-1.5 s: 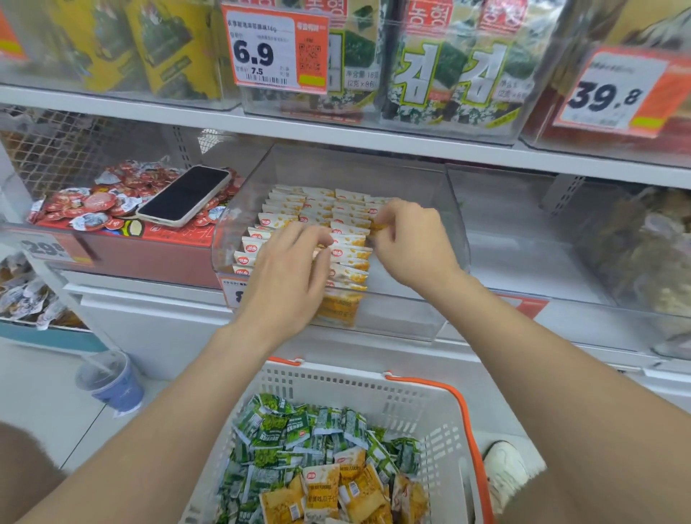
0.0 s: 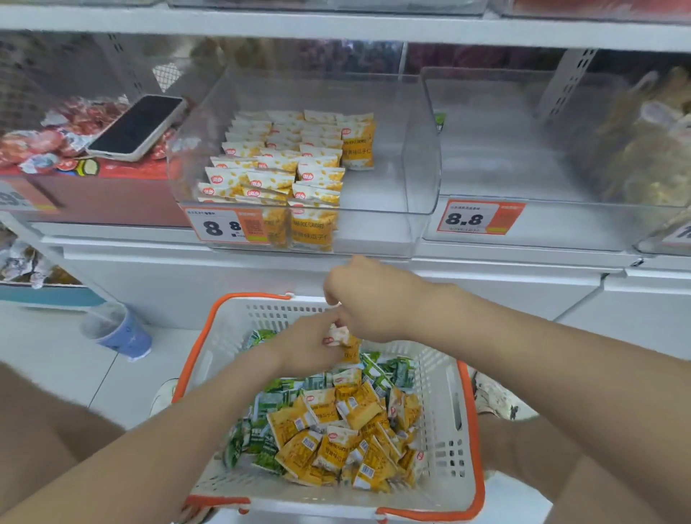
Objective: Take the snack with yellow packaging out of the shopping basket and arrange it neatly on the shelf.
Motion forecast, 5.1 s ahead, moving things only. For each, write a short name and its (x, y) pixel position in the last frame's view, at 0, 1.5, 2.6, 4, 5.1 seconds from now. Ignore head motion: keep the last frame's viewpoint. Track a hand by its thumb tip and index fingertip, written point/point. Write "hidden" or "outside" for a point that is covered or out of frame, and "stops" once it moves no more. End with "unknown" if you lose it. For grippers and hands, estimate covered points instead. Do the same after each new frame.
yellow snack packet: (343, 342) (354, 147) (357, 144) (357, 144) hidden
yellow snack packet: hidden hidden hidden (349, 365) (352, 135)
left hand: (340, 355)/(349, 333) (294, 187)/(301, 178) (294, 196)/(309, 186) (338, 346)/(337, 347) (314, 157)/(309, 155)
right hand: (343, 308)/(336, 302) (360, 158)/(378, 132) (347, 188)/(330, 193) (376, 325)/(376, 331) (342, 139)/(360, 134)

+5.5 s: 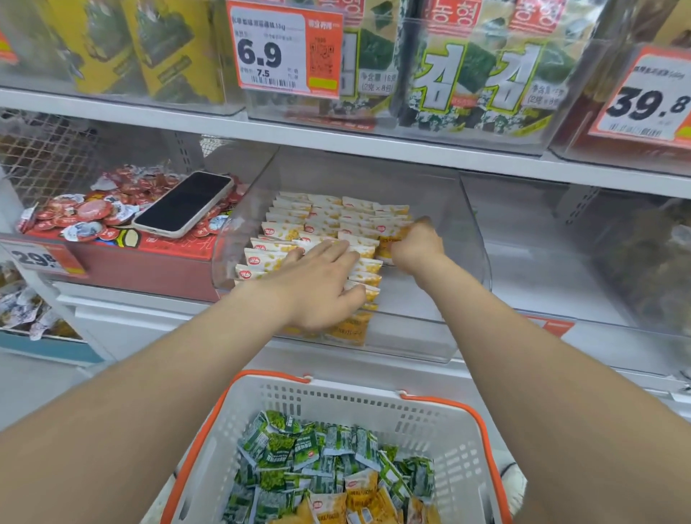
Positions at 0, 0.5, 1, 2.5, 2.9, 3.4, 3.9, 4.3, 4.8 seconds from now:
yellow snack packet: hidden hidden hidden hidden (367, 429) (396, 307) (405, 242) (385, 247) (385, 251)
left hand: (361, 283)/(356, 249) (359, 281)/(353, 261) (367, 371)/(346, 369) outside/(314, 520) (365, 410)/(373, 417) (379, 305)/(389, 301) (357, 290)/(351, 279) (357, 292)/(344, 270) (357, 295)/(350, 273)
right hand: (394, 247)/(408, 233) (394, 262)/(392, 252) (384, 337)/(384, 345) (387, 490)/(383, 495) (387, 457)/(375, 404) (398, 300)/(402, 290) (413, 250)/(424, 232) (397, 258)/(398, 238) (399, 261)/(404, 246)

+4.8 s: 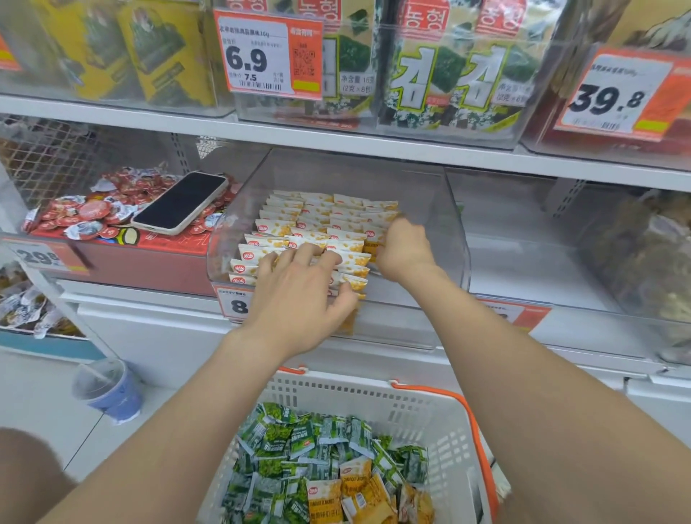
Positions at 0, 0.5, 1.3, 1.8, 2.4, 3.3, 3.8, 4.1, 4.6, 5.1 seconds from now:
yellow snack packet: hidden hidden hidden (375, 414) (370, 305) (380, 252) stops
left hand: (344, 284)/(338, 265) (360, 414)/(340, 422) outside (384, 419)/(379, 416) (347, 282)/(362, 299) (336, 277)/(329, 260) (340, 273)/(336, 262) (352, 348)/(340, 353) unknown
right hand: (387, 254)/(392, 240) (386, 379)/(373, 388) (398, 485)/(398, 499) (384, 399)/(385, 385) (371, 321)/(370, 298) (383, 261)/(394, 241) (370, 260)/(401, 227) (365, 317)/(375, 317) unknown

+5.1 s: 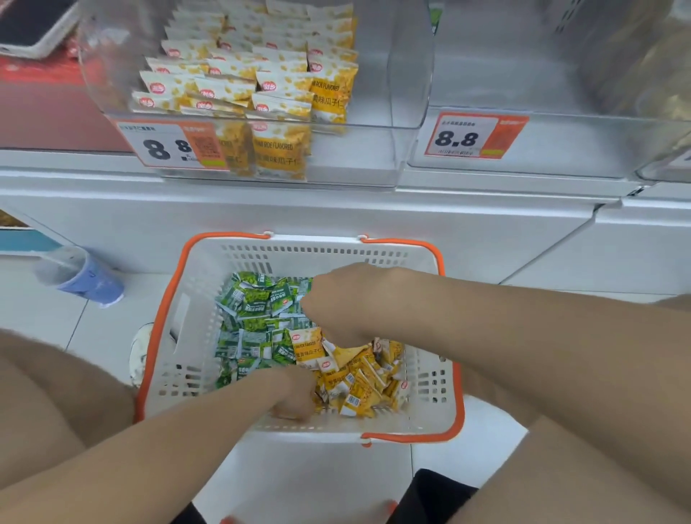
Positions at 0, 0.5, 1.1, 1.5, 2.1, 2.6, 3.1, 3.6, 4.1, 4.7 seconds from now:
yellow snack packet: hidden (332, 314) (343, 127) (332, 80) (334, 104) (330, 99) (335, 103) stops
yellow snack packet: hidden hidden (305, 346) (305, 346) (305, 346) (305, 346) (307, 336) (309, 326) (312, 317) (305, 168)
left hand: (303, 407)/(294, 413) (328, 308)/(330, 300) (291, 111)/(293, 92) (256, 60)/(266, 45) (271, 99)/(280, 97) (271, 95)/(267, 84) (314, 326)/(302, 336) (302, 355)/(302, 337) (301, 312)/(310, 311) (304, 196)/(295, 130)
right hand: (338, 310)/(340, 316) (335, 269)/(344, 272) (320, 125)/(332, 127) (320, 61)/(330, 57) (334, 97)/(352, 66) (364, 53)/(364, 61) (358, 313)/(368, 323) (347, 317)/(350, 320) (337, 294)/(345, 302) (316, 156)/(323, 135)

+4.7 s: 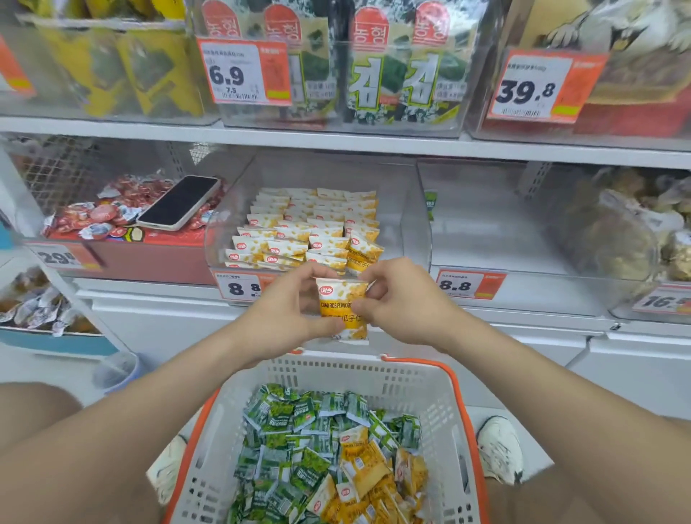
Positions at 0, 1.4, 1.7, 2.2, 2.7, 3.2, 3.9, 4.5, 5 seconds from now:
yellow snack packet: (342, 308) (357, 259) (364, 265) (364, 265) (364, 265) (364, 265) (364, 265) hidden hidden
yellow snack packet: hidden hidden hidden hidden hidden (371, 415) (346, 288) (348, 252) (343, 249)
left hand: (342, 329)/(338, 284) (338, 270)/(325, 251) (331, 269)/(316, 258) (359, 469)/(347, 477) outside/(397, 523) (376, 397)/(375, 404) (329, 267)/(344, 285) (337, 262)/(336, 248) (334, 254)/(338, 247)
right hand: (352, 301)/(357, 286) (355, 259)/(376, 221) (371, 236)/(371, 240) (382, 437)/(396, 445) (389, 437)/(391, 444) (398, 402)/(376, 383) (343, 284)/(350, 285) (362, 254)/(353, 252) (354, 239)/(353, 235)

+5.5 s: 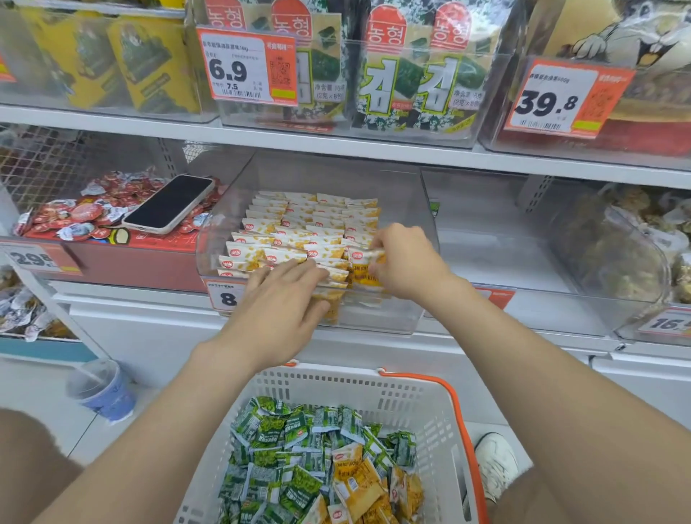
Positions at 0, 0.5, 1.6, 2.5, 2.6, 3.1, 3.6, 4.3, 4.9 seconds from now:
yellow snack packet: (365, 270) (358, 283) (364, 285) (364, 285) (364, 285) hidden hidden hidden hidden
yellow snack packet: hidden hidden hidden (363, 402) (349, 367) (350, 284) (350, 296) (360, 287) (363, 297)
left hand: (326, 296)/(327, 270) (317, 306)/(325, 271) outside (370, 393)/(363, 381) (361, 355)/(361, 350) (347, 305)/(348, 292) (327, 274)/(331, 273) (304, 286)/(324, 283) (319, 376)/(323, 377)
right hand: (378, 264)/(377, 249) (363, 274)/(375, 261) (387, 449)/(395, 460) (379, 436)/(357, 381) (356, 387)/(348, 351) (362, 268)/(361, 290) (342, 292)/(350, 278) (366, 278)/(366, 266) (354, 354)/(364, 363)

